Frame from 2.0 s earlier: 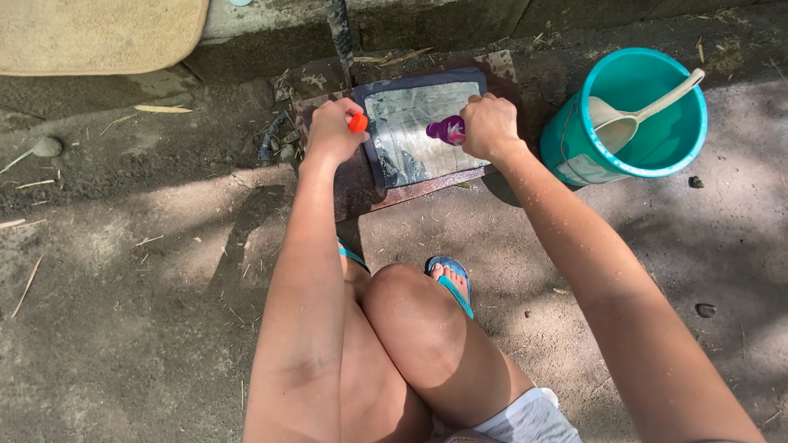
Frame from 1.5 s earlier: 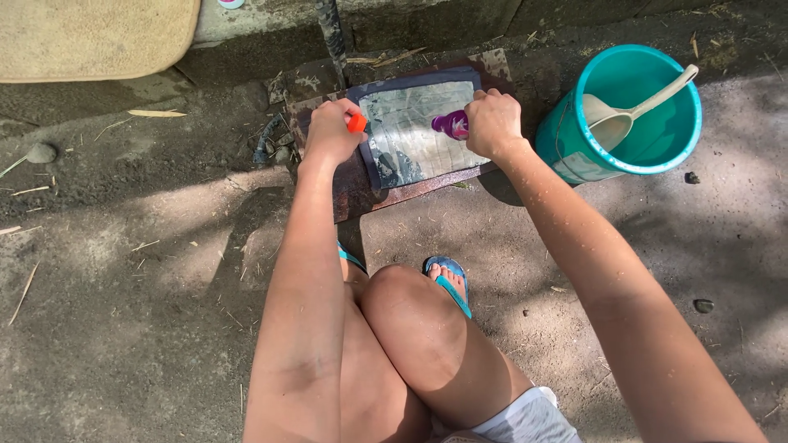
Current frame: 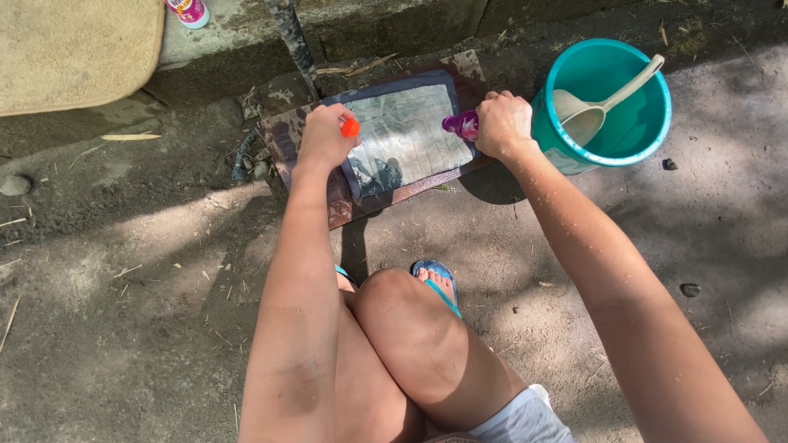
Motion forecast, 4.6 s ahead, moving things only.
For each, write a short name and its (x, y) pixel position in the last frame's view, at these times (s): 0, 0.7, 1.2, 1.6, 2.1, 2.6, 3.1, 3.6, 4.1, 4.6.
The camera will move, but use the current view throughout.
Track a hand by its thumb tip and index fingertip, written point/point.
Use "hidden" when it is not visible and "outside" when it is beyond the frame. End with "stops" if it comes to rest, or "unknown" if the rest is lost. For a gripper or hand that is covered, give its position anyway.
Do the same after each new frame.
purple plastic bottle: (473, 126) (456, 139) (472, 143) (466, 141) (447, 158) (456, 154) (461, 157) (469, 153) (473, 150) (477, 144)
orange bottle cap: (351, 128) (355, 124) (354, 123) (353, 124) (355, 124) (355, 123) (354, 126) (355, 125) (357, 125) (369, 124)
left hand: (359, 144)/(352, 121) (364, 141)/(356, 116) (363, 140)/(356, 115) (362, 141)/(355, 116) (362, 141)/(356, 115) (364, 141)/(357, 114) (364, 144)/(357, 116) (364, 142)/(357, 115) (366, 142)/(360, 116) (376, 143)/(371, 115)
right hand: (481, 137)/(487, 125) (464, 152)/(470, 137) (482, 151)/(487, 141) (480, 150)/(483, 139) (456, 168)/(461, 151) (463, 164)/(472, 150) (463, 165)/(475, 149) (478, 160)/(482, 147) (480, 155)/(488, 141) (486, 146)/(488, 138)

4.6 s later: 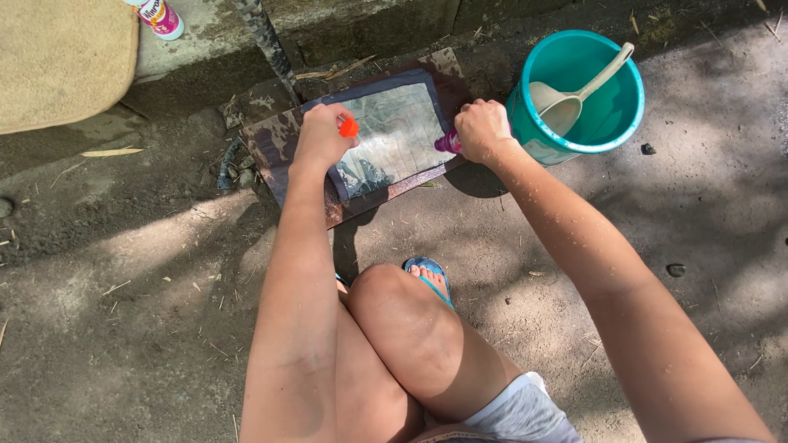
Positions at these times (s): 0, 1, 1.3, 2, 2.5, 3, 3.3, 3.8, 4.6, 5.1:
purple plastic bottle: (458, 141) (481, 146) (486, 146) (486, 138) (476, 114) (476, 113) (485, 117) (458, 109) (420, 108) (408, 106)
orange bottle cap: (348, 128) (353, 130) (353, 131) (353, 132) (351, 132) (345, 131) (354, 128) (353, 127) (330, 127) (320, 124)
left hand: (357, 147)/(350, 118) (360, 147)/(354, 119) (361, 149)/(355, 121) (362, 150)/(356, 123) (359, 149)/(353, 124) (354, 149)/(347, 122) (363, 145)/(356, 119) (360, 143)/(354, 117) (342, 144)/(332, 120) (328, 139)/(318, 118)
right hand: (467, 143)/(469, 136) (494, 141)/(494, 138) (495, 142)/(497, 140) (493, 134)/(494, 134) (488, 117)/(487, 113) (482, 115)/(483, 112) (480, 117)/(480, 114) (466, 119)/(474, 105) (432, 122)/(436, 106) (418, 118)/(427, 104)

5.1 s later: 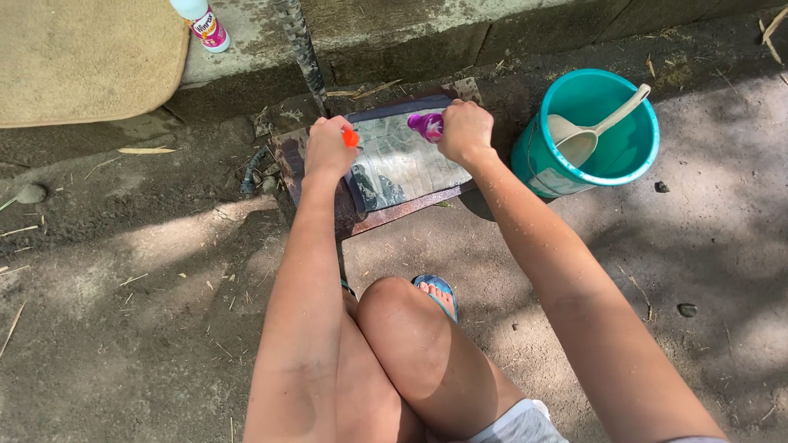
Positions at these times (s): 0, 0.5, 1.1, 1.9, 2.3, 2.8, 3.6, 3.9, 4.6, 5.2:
purple plastic bottle: (435, 127) (453, 123) (461, 136) (466, 152) (458, 159) (417, 169) (329, 141) (352, 113) (388, 37) hidden
orange bottle cap: (351, 138) (350, 138) (364, 138) (382, 139) (379, 141) (347, 139) (286, 134) (311, 95) (379, 1) outside
left hand: (357, 152)/(350, 132) (357, 153)/(349, 130) (372, 156)/(365, 132) (388, 156)/(384, 131) (387, 157)/(380, 135) (355, 152)/(347, 132) (299, 134)/(292, 133) (327, 97)/(313, 107) (391, 14)/outside outside
right hand: (444, 139)/(453, 127) (461, 135)/(470, 119) (470, 149)/(474, 137) (475, 156)/(480, 145) (469, 163)/(472, 153) (422, 188)/(430, 162) (343, 158)/(338, 124) (360, 134)/(362, 101) (378, 47)/(386, 28) outside

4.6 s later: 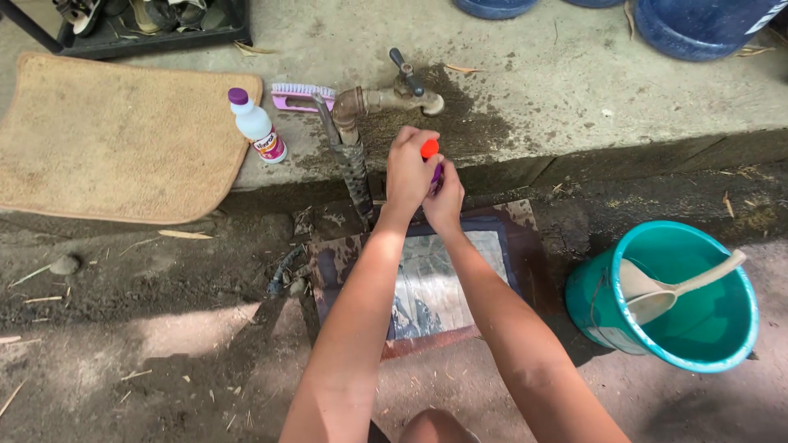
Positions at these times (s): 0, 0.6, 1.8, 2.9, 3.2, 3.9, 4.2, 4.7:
purple plastic bottle: (435, 176) hidden (412, 131) stops
orange bottle cap: (430, 149) (426, 89) (416, 96) stops
white bleach bottle with pink label: (259, 130) (259, 130) (257, 125) (328, 227) (380, 272) (310, 320) (314, 307) (422, 297)
purple bottle cap: (238, 96) (238, 96) (229, 100) (308, 215) (364, 266) (288, 322) (288, 309) (402, 286)
lilac scrub brush: (303, 98) (303, 98) (291, 100) (366, 231) (428, 274) (366, 304) (352, 297) (341, 331)
left hand: (441, 159)/(435, 135) (424, 111)/(419, 63) (265, 145)/(241, 94) (332, 250)/(318, 208) (378, 294)/(379, 248) (317, 340)/(296, 306) (317, 329)/(294, 295) (416, 300)/(409, 270)
right hand: (423, 179)/(434, 162) (440, 115)/(430, 112) (292, 147)/(303, 110) (380, 240)/(385, 234) (433, 269)/(439, 264) (370, 306)/(381, 296) (357, 306)/(355, 278) (400, 324)/(423, 289)

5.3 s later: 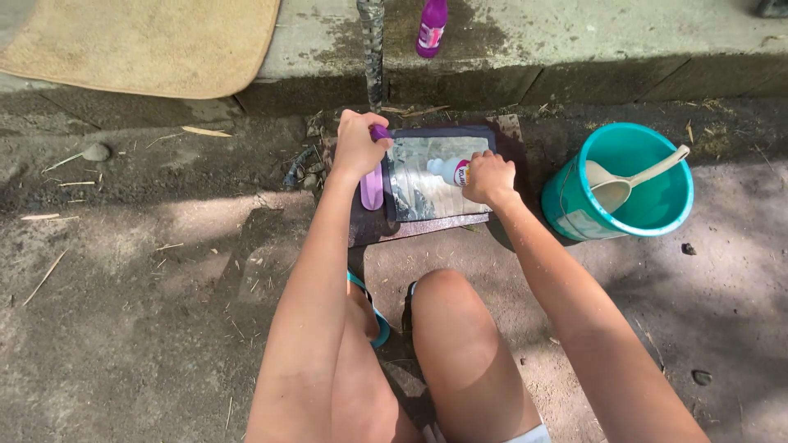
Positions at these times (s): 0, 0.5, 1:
left hand: (388, 143)/(383, 125) (372, 150)/(373, 140) (371, 141)/(371, 131)

